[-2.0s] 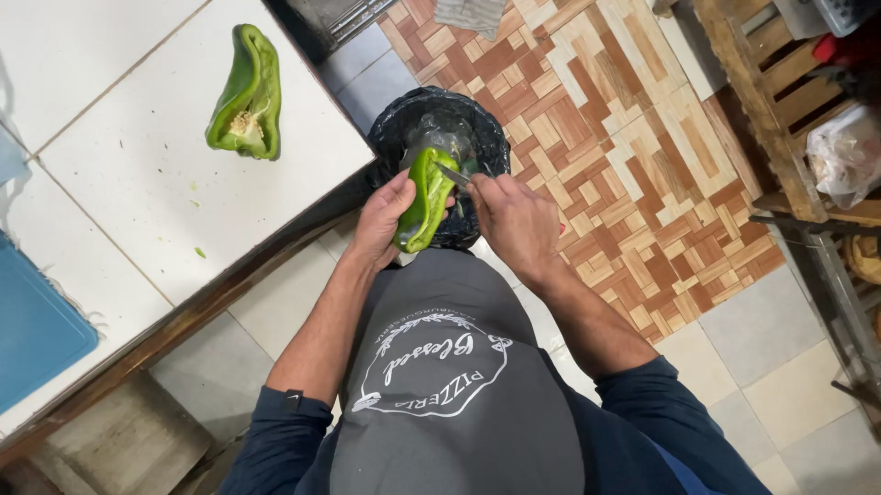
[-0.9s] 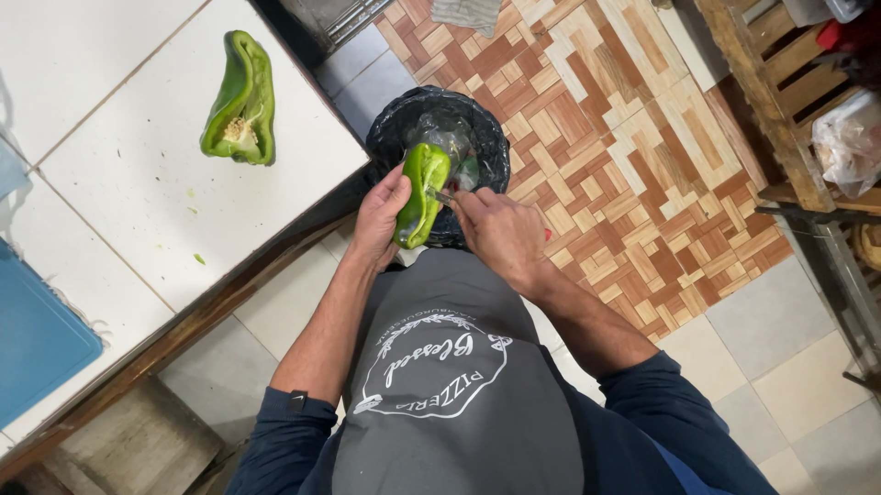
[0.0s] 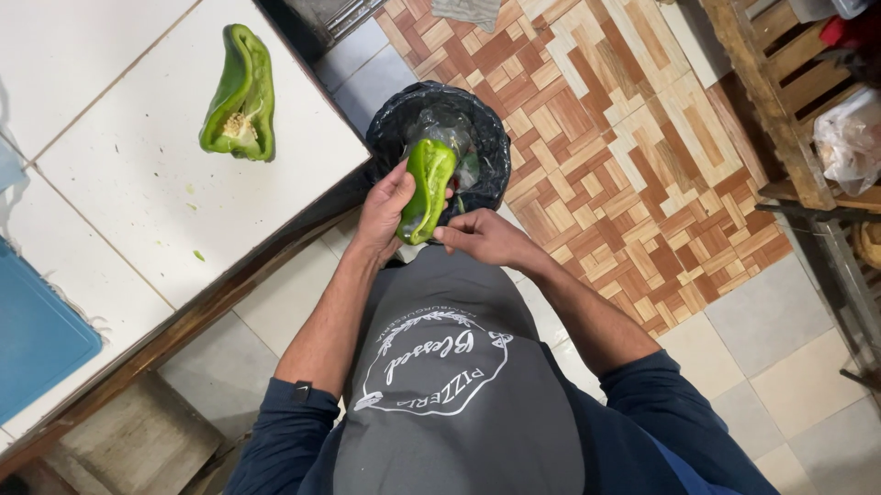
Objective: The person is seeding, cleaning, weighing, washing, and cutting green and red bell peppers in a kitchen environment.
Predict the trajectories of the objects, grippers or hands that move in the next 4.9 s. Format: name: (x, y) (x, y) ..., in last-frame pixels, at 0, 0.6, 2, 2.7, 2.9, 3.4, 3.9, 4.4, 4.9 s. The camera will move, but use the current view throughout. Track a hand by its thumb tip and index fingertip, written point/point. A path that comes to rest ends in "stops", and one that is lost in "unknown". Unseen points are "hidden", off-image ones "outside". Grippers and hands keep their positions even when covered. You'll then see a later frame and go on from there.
green bell pepper half: (427, 190) (429, 196) (399, 205) (395, 199) (399, 202) (404, 217) (412, 178) (437, 173) (416, 206)
small knife with red handle: (438, 237) (427, 200) (429, 227) (453, 212) (443, 209) (441, 186) (466, 171) (470, 180) (509, 137)
left hand: (411, 172)/(428, 153) (410, 182)/(429, 164) (388, 188)/(401, 174) (379, 183)/(391, 174) (383, 187)/(398, 179) (389, 200)/(406, 191) (410, 202)/(392, 167) (429, 198)/(422, 168) (397, 206)/(404, 189)
right hand: (437, 234)/(450, 254) (434, 216)/(449, 215) (440, 235)/(451, 229) (455, 218)/(451, 233) (445, 218)/(449, 227) (447, 185)/(448, 182) (463, 184)/(470, 162) (472, 193)/(473, 191) (506, 155)/(502, 160)

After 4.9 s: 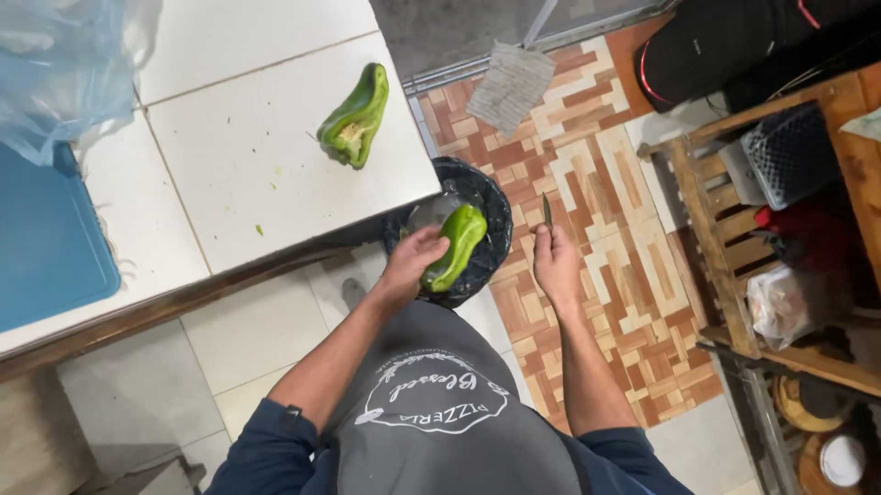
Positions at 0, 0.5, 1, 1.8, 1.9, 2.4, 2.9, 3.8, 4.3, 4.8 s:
green bell pepper half: (458, 246) (360, 261) (422, 292) (75, 245) outside hidden hidden hidden hidden hidden
green bell pepper half with stem and core: (355, 121) (355, 121) (355, 121) (355, 121) (355, 121) (355, 121) (360, 113) (427, 246) (452, 224) (465, 217)
small knife with red handle: (546, 214) (481, 226) (456, 276) (470, 270) (469, 266) (474, 277) (469, 273) (481, 255) (493, 258) (503, 253)
left hand: (445, 241)/(451, 230) (339, 258)/(358, 233) (411, 277)/(425, 287) (81, 269)/(42, 235) outside outside (359, 148)/(318, 96) (412, 226)/(436, 222) (454, 215)/(457, 199) (470, 213)/(467, 190)
right hand: (541, 228)/(534, 232) (484, 242)/(486, 258) (460, 281)/(462, 282) (466, 272)/(471, 276) (466, 267)/(471, 275) (467, 281)/(472, 276) (466, 285)/(471, 278) (498, 256)/(484, 252) (506, 284)/(503, 259) (508, 275)/(508, 252)

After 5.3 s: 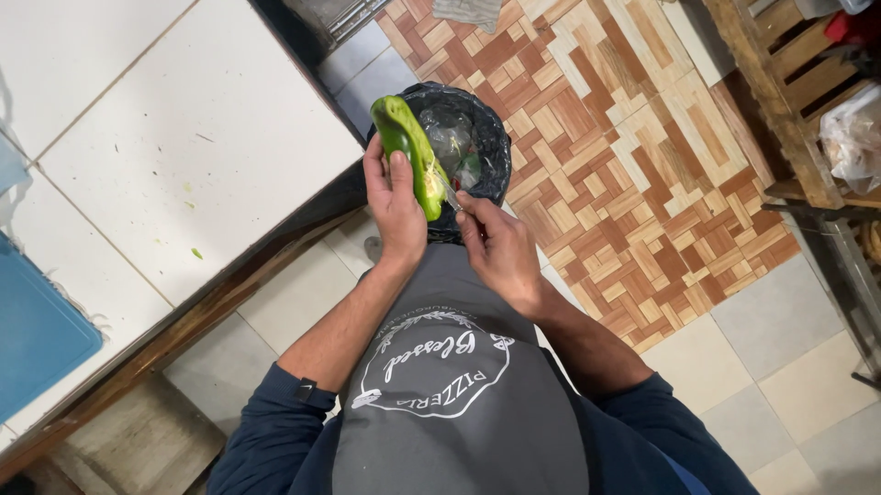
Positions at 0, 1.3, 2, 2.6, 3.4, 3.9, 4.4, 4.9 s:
green bell pepper half with stem and core: (410, 155) (411, 148) (415, 149) (414, 155) (415, 158) (417, 158) (419, 158) (432, 159)
small knife with red handle: (453, 199) (454, 202) (451, 200) (454, 201) (447, 203) (442, 205) (436, 216) (480, 285)
left hand: (394, 157)/(389, 133) (390, 150)/(392, 130) (409, 141)/(410, 130) (407, 144)/(416, 141) (404, 146)/(418, 143) (404, 147)/(426, 149) (409, 150)/(435, 155) (430, 158)/(423, 130)
right hand: (460, 217)/(460, 198) (457, 217)/(465, 206) (460, 217)/(464, 207) (461, 219)/(466, 210) (451, 214)/(453, 211) (446, 218)/(448, 215) (439, 223)/(441, 223) (453, 201)/(447, 237)

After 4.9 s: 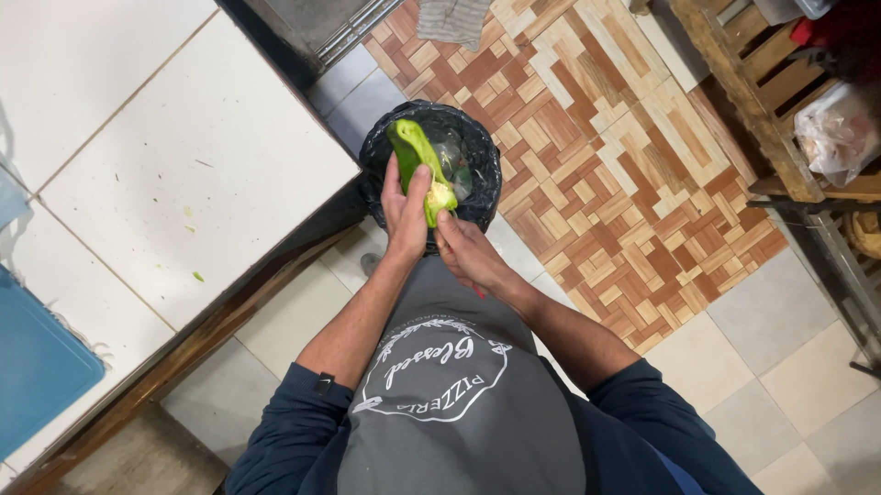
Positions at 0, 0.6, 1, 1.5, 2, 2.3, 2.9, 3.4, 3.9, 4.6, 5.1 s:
green bell pepper half with stem and core: (424, 170) (417, 184) (412, 191) (409, 184) (410, 193) (415, 197) (415, 208) (416, 213) (418, 222) (404, 230) (409, 229)
small knife with red handle: (478, 289) (482, 294) (486, 297) (493, 281) (479, 296) (473, 305) (483, 303) (498, 269) (446, 181) (422, 199) (428, 201)
left hand: (423, 169)/(415, 143) (403, 174)/(397, 147) (403, 184)/(397, 158) (383, 173)/(402, 162) (371, 172)/(414, 168) (373, 175)/(410, 170) (375, 189)/(400, 180) (379, 184)/(411, 184) (392, 196)/(421, 199) (393, 202)/(413, 201) (400, 201)/(413, 195)
right hand: (447, 209)/(443, 244) (443, 213)/(456, 251) (443, 216)/(453, 253) (449, 208)/(456, 244) (433, 227)/(444, 260) (437, 228)/(441, 262) (442, 224)/(445, 258) (461, 194)/(463, 231) (437, 191)/(444, 190) (444, 209)/(430, 193) (445, 212)/(430, 198)

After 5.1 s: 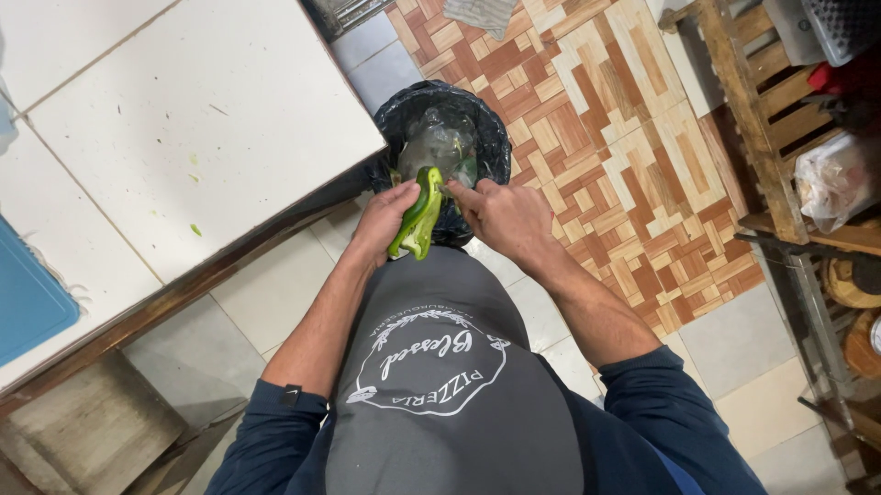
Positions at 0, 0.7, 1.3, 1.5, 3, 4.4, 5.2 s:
green bell pepper half with stem and core: (418, 214) (420, 199) (424, 199) (421, 205) (418, 205) (443, 166) (444, 160)
small knife with red handle: (447, 190) (439, 216) (445, 219) (453, 201) (451, 204) (481, 204) (468, 216)
left hand: (415, 184)/(428, 181) (410, 170)/(426, 172) (411, 172)/(426, 171) (407, 177)/(422, 175) (401, 181)/(417, 167) (412, 148)/(430, 135) (414, 133)/(439, 127)
right hand: (463, 204)/(449, 187) (456, 225)/(448, 218) (461, 223)/(458, 213) (463, 209)/(462, 201) (464, 211)/(464, 193) (489, 226)/(483, 205) (477, 221)/(471, 214)

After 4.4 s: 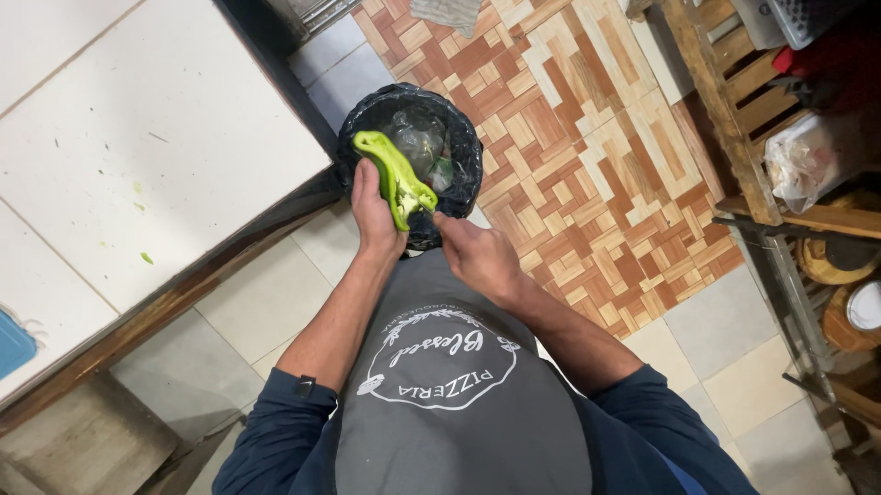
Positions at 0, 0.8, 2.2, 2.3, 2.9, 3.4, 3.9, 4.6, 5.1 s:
green bell pepper half with stem and core: (396, 179) (396, 173) (393, 187) (399, 180) (433, 187) (438, 193) (427, 203) (422, 189) (420, 222)
small knife with red handle: (432, 216) (425, 226) (472, 269) (486, 266) (448, 192) hidden hidden (462, 202) (467, 194)
left hand: (362, 163)/(381, 148) (363, 148)/(389, 140) (372, 169)/(374, 156) (401, 181)/(386, 156) (424, 194)/(435, 175) (431, 196)/(431, 180) (388, 167)/(354, 108) (396, 190)/(368, 125) (424, 236)/(424, 206)
right hand: (443, 237)/(434, 217) (433, 231)/(428, 224) (437, 200)/(454, 236) (449, 196)/(463, 231) (437, 205)/(444, 179) (437, 207)/(445, 183) (444, 212)/(460, 204) (447, 213)/(468, 211) (444, 230)/(453, 222)

